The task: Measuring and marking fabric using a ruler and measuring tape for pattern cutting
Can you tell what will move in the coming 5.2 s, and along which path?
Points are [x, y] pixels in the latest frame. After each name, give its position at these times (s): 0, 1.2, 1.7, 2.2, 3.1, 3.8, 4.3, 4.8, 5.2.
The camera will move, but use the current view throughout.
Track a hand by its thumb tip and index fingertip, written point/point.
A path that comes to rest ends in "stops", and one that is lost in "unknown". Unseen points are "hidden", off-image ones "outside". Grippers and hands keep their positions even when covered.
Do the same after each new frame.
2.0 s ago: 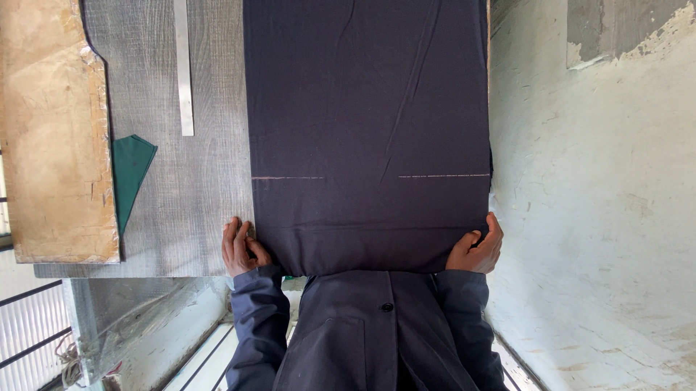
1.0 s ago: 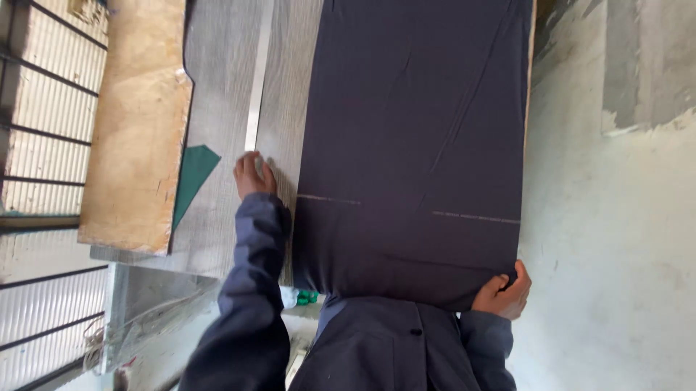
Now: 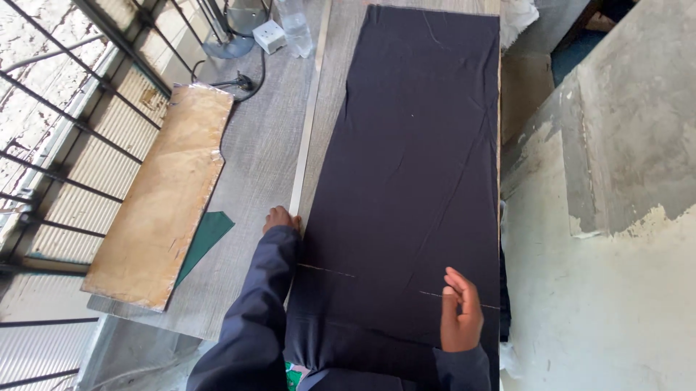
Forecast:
long steel ruler: [311, 106] [422, 191] [410, 227] [366, 257] [369, 273] [378, 262] [379, 264] [373, 265] [371, 269]
left hand: [299, 216]/[281, 213] [382, 303]/[395, 294] [413, 255]/[430, 252] [384, 280]/[392, 280] [265, 270]/[266, 272] [277, 258]/[273, 279] [276, 261]/[275, 282] [276, 258]/[273, 280] [279, 261]/[269, 278]
right hand: [451, 290]/[451, 272] [449, 316]/[446, 295] unknown

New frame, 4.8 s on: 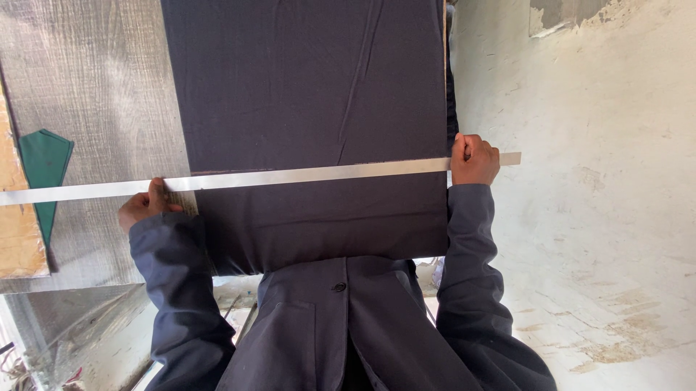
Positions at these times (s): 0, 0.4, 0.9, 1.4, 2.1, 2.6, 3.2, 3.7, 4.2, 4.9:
long steel ruler: [259, 178] [267, 176] [272, 176] [266, 177] [275, 174] [270, 176] [273, 175] [274, 175] [270, 173] [220, 192]
left hand: [156, 177]/[169, 202] [167, 176]/[168, 198] [166, 174]/[171, 200] [167, 174]/[171, 200] [167, 172]/[171, 197] [166, 172]/[169, 198] [168, 173]/[170, 197] [167, 172]/[171, 193] [167, 171]/[170, 192] [144, 226]/[153, 231]
right hand: [462, 137]/[462, 153] [459, 138]/[463, 151] [462, 136]/[464, 151] [461, 136]/[464, 150] [463, 137]/[465, 152] [463, 137]/[465, 153] [463, 138]/[465, 153] [463, 137]/[466, 153] [463, 138]/[466, 151] [514, 176]/[505, 175]

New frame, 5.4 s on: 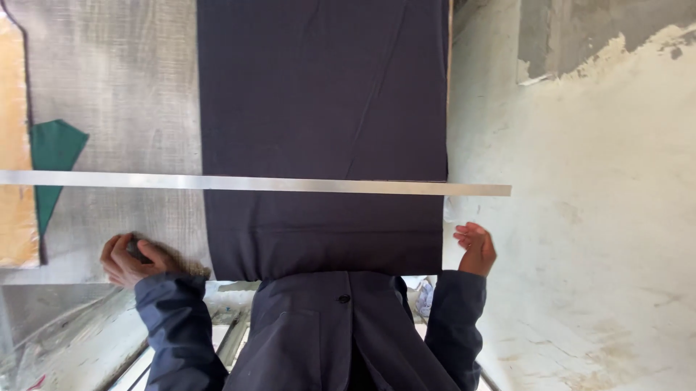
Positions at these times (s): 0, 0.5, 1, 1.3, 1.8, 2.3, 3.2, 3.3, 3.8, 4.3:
left hand: [143, 242]/[132, 239] [137, 247]/[127, 238] [137, 248]/[121, 237] [130, 250]/[116, 239] [133, 246]/[122, 238] [141, 244]/[127, 235] [200, 279]/[211, 283] [222, 277]/[228, 283] [217, 279]/[216, 281] [215, 279]/[209, 278]
right hand: [479, 229]/[466, 224] [458, 222]/[444, 219] [458, 224]/[446, 222] [451, 227]/[444, 222] [452, 226]/[441, 220] [443, 221]/[442, 220] [442, 257]/[444, 253] [436, 260]/[442, 257] [437, 259]/[443, 262] [443, 259]/[447, 258]

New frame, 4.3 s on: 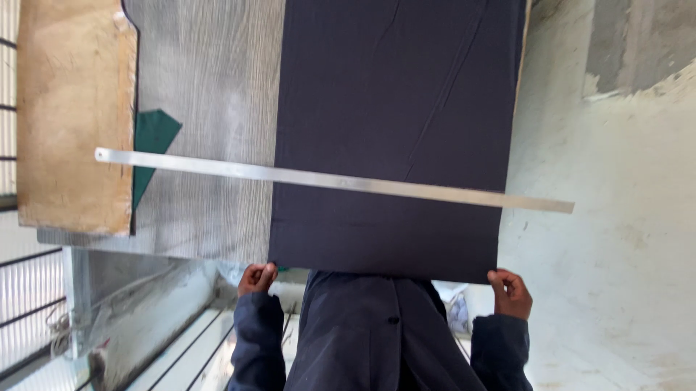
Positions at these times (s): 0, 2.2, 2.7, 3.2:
left hand: [269, 271]/[263, 270] outside outside unknown

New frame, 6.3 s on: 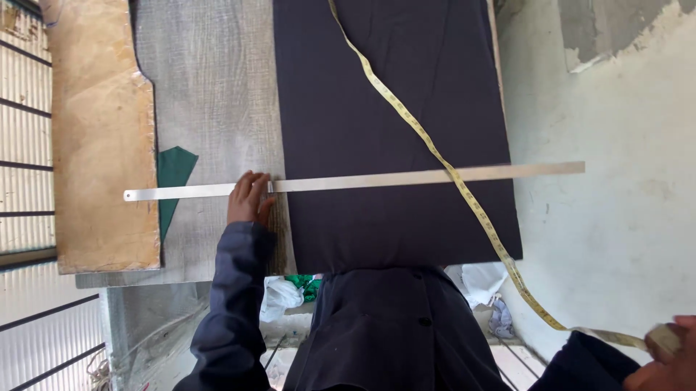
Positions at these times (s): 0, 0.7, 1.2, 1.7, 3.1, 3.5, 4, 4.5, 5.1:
long steel ruler: [350, 181] [357, 198] [357, 198] [338, 193] [329, 187] stops
yellow measuring tape: [448, 168] [432, 152] [437, 159] [448, 156] [449, 129] [474, 143] [623, 348] [513, 233] [504, 198]
left hand: [274, 197]/[268, 176] [269, 200]/[266, 185] [268, 193]/[267, 183] [298, 180]/[288, 160] [509, 229]/[511, 207] [520, 198]/[523, 203] [567, 234]/[552, 247] [524, 211]/[522, 207] [490, 203]/[503, 194]
right hand: [692, 329]/[676, 317] [630, 227]/[604, 236] [629, 234]/[606, 242] [587, 228]/[572, 233] [526, 218]/[516, 222] [576, 316]/[574, 311] outside [516, 250]/[504, 254] [509, 211]/[498, 210]

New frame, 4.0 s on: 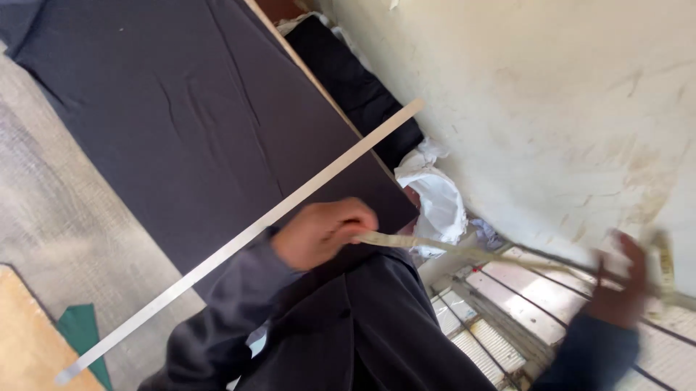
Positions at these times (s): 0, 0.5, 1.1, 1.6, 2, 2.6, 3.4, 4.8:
yellow measuring tape: [500, 258] [381, 203] [366, 170] [368, 172] [373, 176] [393, 196] stops
left hand: [364, 223]/[369, 235] [373, 183]/[371, 179] [356, 184]/[361, 170] [356, 186]/[362, 167] stops
right hand: [614, 257]/[620, 235] [394, 214]/[390, 223] [378, 178]/[372, 180] [376, 178]/[371, 182] [381, 183]/[377, 189] [419, 223]/[416, 226] [413, 218]/[409, 218] [416, 219]/[413, 220]

